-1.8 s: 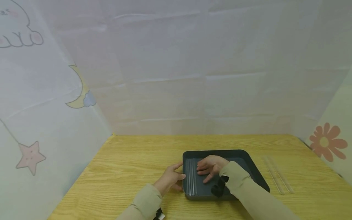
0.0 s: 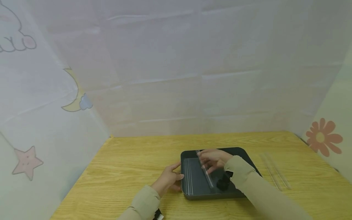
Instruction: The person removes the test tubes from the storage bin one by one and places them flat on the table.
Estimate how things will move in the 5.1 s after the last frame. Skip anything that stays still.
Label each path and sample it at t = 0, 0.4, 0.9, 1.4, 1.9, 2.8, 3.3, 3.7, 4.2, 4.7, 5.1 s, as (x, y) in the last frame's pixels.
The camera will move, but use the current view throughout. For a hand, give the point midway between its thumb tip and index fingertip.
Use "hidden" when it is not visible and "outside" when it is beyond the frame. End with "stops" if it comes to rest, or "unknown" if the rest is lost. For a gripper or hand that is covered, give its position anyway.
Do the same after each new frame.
clear test tube: (205, 169) (212, 169) (218, 167) (225, 167) (233, 165) (245, 165) (251, 164) (255, 164) (261, 164) (268, 164) (272, 166)
right hand: (202, 158) (210, 156) (215, 152) (223, 151) (231, 150) (242, 150) (248, 149) (253, 151) (259, 151) (264, 151) (269, 152)

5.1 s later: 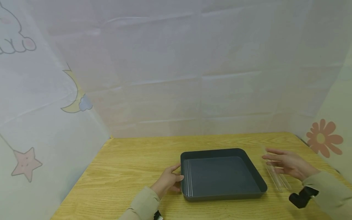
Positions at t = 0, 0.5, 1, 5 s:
clear test tube: (272, 167) (276, 167) (280, 168) (283, 171)
right hand: (269, 153) (276, 154) (281, 154) (285, 158)

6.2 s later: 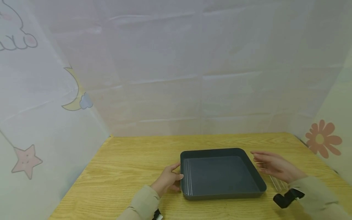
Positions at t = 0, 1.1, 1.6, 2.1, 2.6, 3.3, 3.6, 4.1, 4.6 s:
right hand: (259, 154) (241, 152) (234, 151) (229, 152) (221, 152) (210, 157) (206, 161) (200, 163) (195, 165)

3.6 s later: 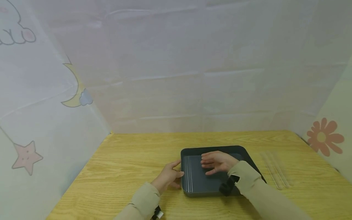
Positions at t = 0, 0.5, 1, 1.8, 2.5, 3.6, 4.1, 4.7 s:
clear test tube: (190, 174) (190, 174) (190, 174) (189, 174) (202, 168) (217, 165) (224, 164) (233, 165)
right hand: (206, 159) (200, 160) (195, 163) (190, 164) (199, 156) (215, 151) (222, 150) (230, 150)

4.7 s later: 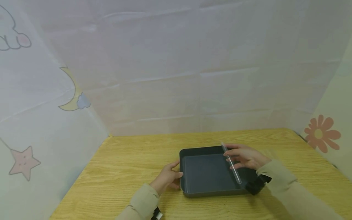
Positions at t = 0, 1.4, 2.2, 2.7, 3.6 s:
clear test tube: (232, 164) (252, 165) (258, 166) (265, 166) (276, 168)
right hand: (229, 150) (248, 152) (255, 153) (260, 152) (272, 153)

